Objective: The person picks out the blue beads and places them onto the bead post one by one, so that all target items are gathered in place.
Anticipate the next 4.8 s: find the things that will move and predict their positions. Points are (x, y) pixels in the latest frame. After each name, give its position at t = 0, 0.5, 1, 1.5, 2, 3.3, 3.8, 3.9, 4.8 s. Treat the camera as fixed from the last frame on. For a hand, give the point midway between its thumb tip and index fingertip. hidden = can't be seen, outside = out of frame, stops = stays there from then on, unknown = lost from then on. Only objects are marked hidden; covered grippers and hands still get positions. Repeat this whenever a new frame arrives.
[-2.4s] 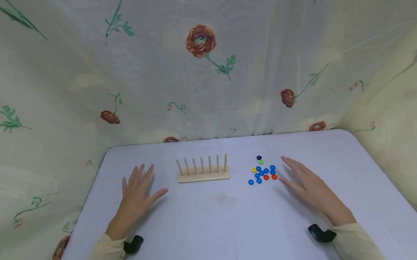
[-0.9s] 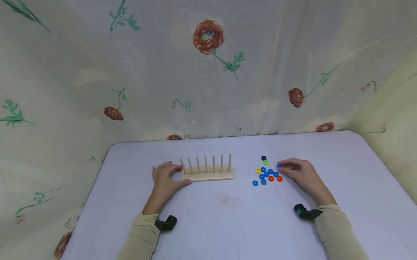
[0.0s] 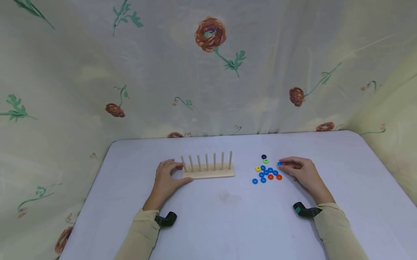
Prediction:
blue bead: (280, 163) (280, 163) (280, 163) (265, 154) (236, 147) (184, 154) (182, 156) (182, 156) (186, 171)
right hand: (279, 161) (279, 161) (278, 160) (265, 151) (237, 146) (188, 152) stops

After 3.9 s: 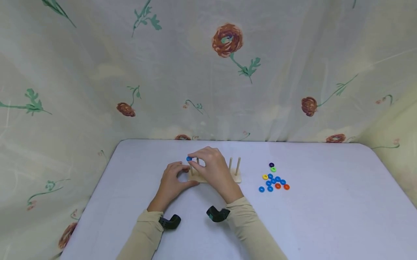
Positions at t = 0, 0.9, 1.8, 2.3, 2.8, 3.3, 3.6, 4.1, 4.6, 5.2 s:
blue bead: (189, 159) (192, 174) stops
blue bead: (261, 189) (261, 189) (261, 189) (261, 189) (261, 189) (261, 188) (261, 188) (259, 182) stops
right hand: (194, 157) (195, 154) (235, 147) (256, 159) (261, 179) (261, 186) (261, 185) (260, 178) stops

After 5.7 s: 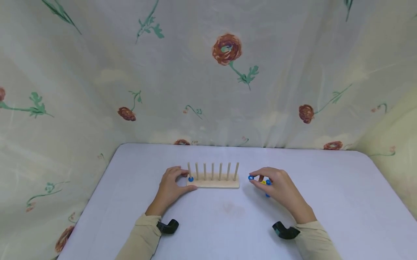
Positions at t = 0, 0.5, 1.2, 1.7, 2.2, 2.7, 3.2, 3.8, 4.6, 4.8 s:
blue bead: (251, 178) (235, 169) (203, 164) (188, 163) (188, 163) (191, 177) stops
right hand: (252, 176) (237, 168) (207, 162) (193, 161) (192, 161) (191, 161) (192, 160) (203, 160) (242, 167) (251, 169)

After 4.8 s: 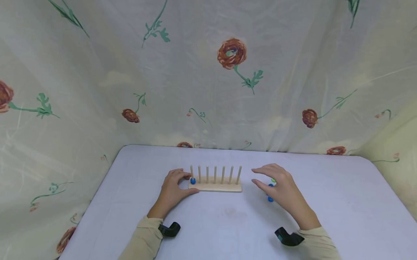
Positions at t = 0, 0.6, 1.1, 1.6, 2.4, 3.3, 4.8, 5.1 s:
blue bead: (270, 199) (270, 199) (271, 198) (271, 199) (269, 193) (250, 176) (197, 164) (192, 167)
right hand: (254, 173) (269, 190) (270, 195) (271, 195) (271, 189) (251, 174) (201, 162) (197, 164)

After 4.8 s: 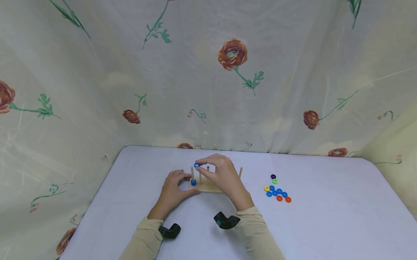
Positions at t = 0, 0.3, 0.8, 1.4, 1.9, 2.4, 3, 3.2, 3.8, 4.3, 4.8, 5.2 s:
blue bead: (197, 165) (193, 168) (191, 168) (191, 168) (191, 168) (193, 180) stops
right hand: (202, 163) (198, 165) (196, 165) (196, 166) (197, 166) (197, 166) (198, 163) (202, 161) (236, 159) (259, 166) (274, 177) (281, 186)

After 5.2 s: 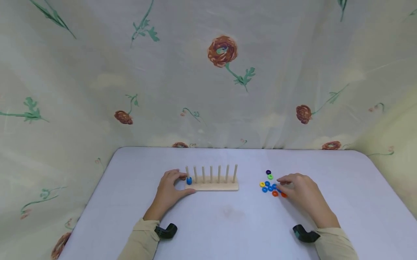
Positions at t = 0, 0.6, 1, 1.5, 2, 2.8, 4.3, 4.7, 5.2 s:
blue bead: (280, 190) (280, 187) (278, 183) (275, 183) (272, 181) (248, 168) (191, 163) (187, 166) (187, 168)
right hand: (277, 181) (278, 186) (276, 182) (272, 180) (270, 179) (249, 167) (195, 162) (192, 163) (190, 163)

